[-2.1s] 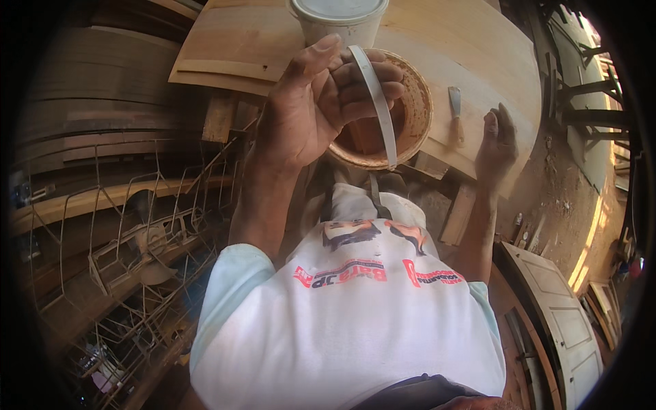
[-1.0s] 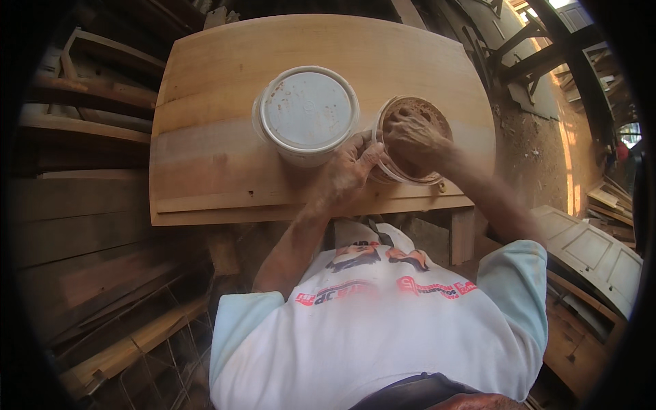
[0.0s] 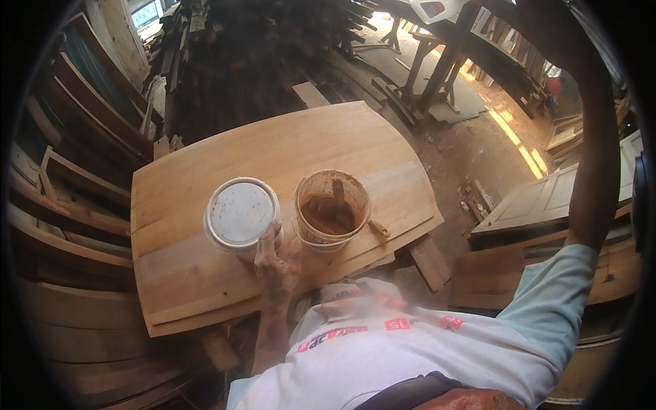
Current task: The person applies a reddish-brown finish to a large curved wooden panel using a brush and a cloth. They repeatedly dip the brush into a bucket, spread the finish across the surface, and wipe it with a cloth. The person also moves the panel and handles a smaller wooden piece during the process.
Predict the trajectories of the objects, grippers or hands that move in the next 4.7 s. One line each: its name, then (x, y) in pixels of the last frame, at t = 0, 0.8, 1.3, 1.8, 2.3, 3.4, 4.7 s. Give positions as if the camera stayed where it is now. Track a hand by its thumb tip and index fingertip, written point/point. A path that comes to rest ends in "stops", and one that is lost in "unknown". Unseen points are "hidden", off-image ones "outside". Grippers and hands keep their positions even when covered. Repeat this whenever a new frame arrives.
small white glue bottle with red label: (435, 9) (284, 250) (241, 284) (241, 282) (235, 268) stops
left hand: (296, 241)/(275, 222) (300, 258)/(283, 232) (253, 287)/(248, 283) (255, 283)/(250, 282) (248, 280)/(240, 278) (329, 281)/(327, 264) (335, 285)/(329, 265)
right hand: outside (306, 210)/(293, 211) (328, 228)/(327, 229) (340, 231)/(320, 222) (335, 236)/(318, 226) (365, 244)/(360, 238) (347, 262)/(343, 259)

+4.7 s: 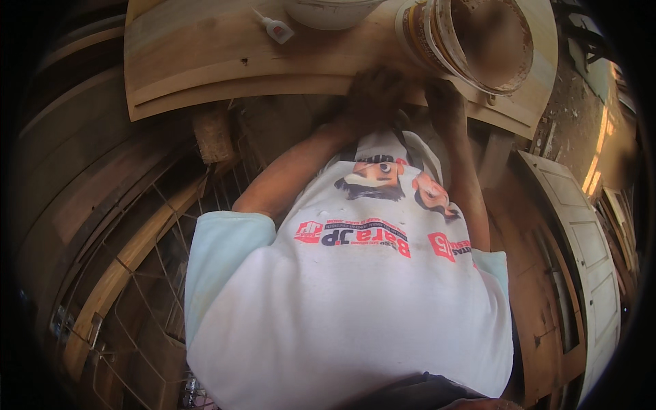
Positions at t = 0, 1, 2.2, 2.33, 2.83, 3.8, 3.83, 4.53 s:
left hand: (398, 105)/(408, 80) (398, 96)/(413, 74) (409, 98)/(415, 65) (410, 99)/(418, 67) (405, 96)/(422, 70) (400, 97)/(410, 67) stops
right hand: (428, 90)/(426, 83) (446, 112)/(446, 103) (420, 73)/(419, 60) (424, 74)/(423, 62) (436, 84)/(434, 77) (440, 87)/(438, 79) (440, 87)/(437, 78) (435, 89)/(429, 81)

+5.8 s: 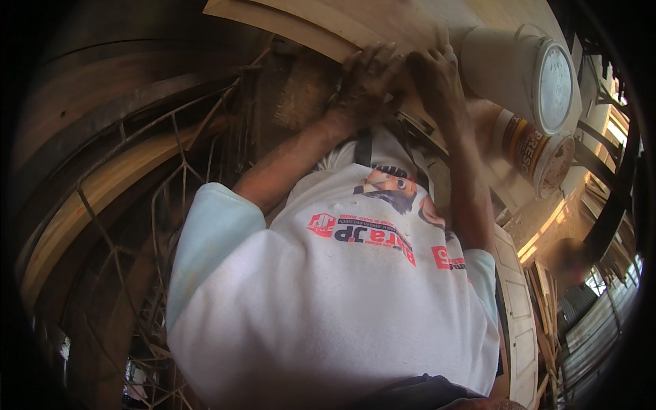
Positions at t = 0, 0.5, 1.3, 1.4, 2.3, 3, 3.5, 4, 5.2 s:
left hand: (399, 98)/(403, 60) (405, 99)/(410, 61) (391, 91)/(404, 59) (390, 90)/(401, 57) (385, 83)/(390, 56) (380, 83)/(390, 57) (385, 87)/(393, 61) (391, 86)/(390, 55) (400, 86)/(401, 60)
right hand: (415, 65)/(414, 61) (415, 92)/(417, 65) (567, 166)/(566, 162) (551, 151)/(549, 145) (525, 145)/(529, 132) (529, 140)/(531, 128) (516, 162)/(513, 153) (519, 157)/(516, 150) (413, 66)/(408, 55)

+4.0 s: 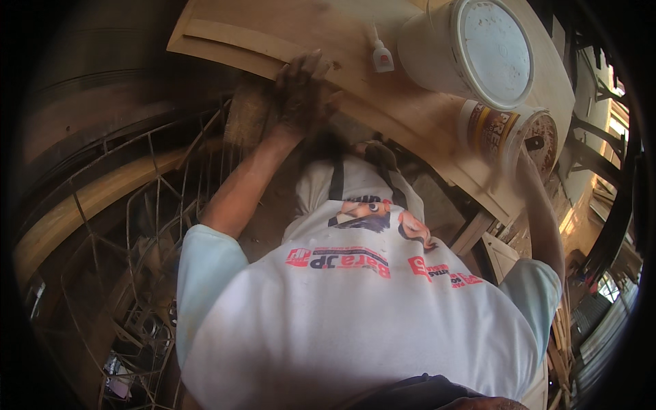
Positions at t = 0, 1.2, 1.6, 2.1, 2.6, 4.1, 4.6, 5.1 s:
left hand: (340, 95)/(332, 65) (349, 95)/(343, 67) (350, 98)/(344, 65) (349, 101)/(344, 66) (343, 101)/(341, 66) (445, 251)/(449, 252) (408, 241)/(409, 237) (369, 267)/(369, 260)
right hand: (503, 158)/(498, 151) (356, 71)/(352, 61) (359, 94)/(349, 65) (348, 96)/(351, 66) (351, 95)/(364, 65) (378, 283)/(378, 284) (347, 276)/(345, 273) (282, 317)/(280, 318)

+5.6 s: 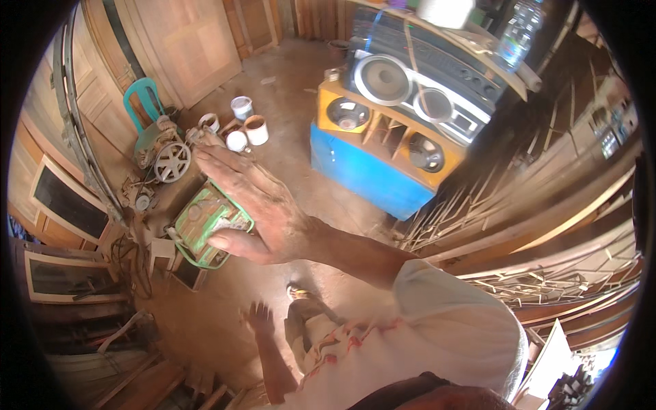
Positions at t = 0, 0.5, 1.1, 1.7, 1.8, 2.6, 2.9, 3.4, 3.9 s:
left hand: (240, 309)/(254, 299) (235, 238)/(259, 235) (247, 240)/(249, 247) (215, 176)/(218, 185) (209, 172)/(213, 181) (263, 158)/(267, 163) (257, 143)/(258, 150) (262, 121)/(267, 128) (256, 121)/(256, 132)
right hand: (218, 243)/(209, 164) (367, 250)/(370, 243) (335, 171)/(337, 178) (308, 136)/(312, 139) (303, 132)/(308, 134) (292, 79)/(296, 81) (277, 72)/(279, 73) (264, 91)/(264, 93) (244, 128)/(242, 129)

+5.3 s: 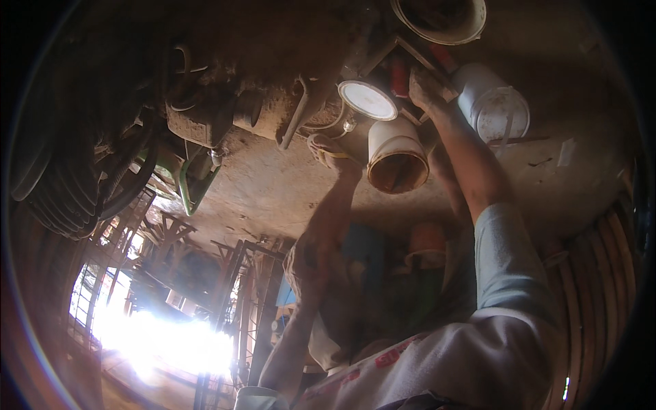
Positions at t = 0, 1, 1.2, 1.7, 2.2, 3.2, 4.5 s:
left hand: (325, 248)/(309, 238) (322, 253)/(309, 244) (319, 251)/(307, 243) (323, 254)/(306, 245) (323, 249)/(306, 240) (332, 248)/(321, 243) (353, 287)/(349, 276)
right hand: (410, 79)/(410, 73) (428, 57)/(440, 41) (384, 67)/(395, 57) (380, 56)/(390, 54) (388, 69)/(398, 65) (384, 6)/outside (523, 228)/(526, 226)

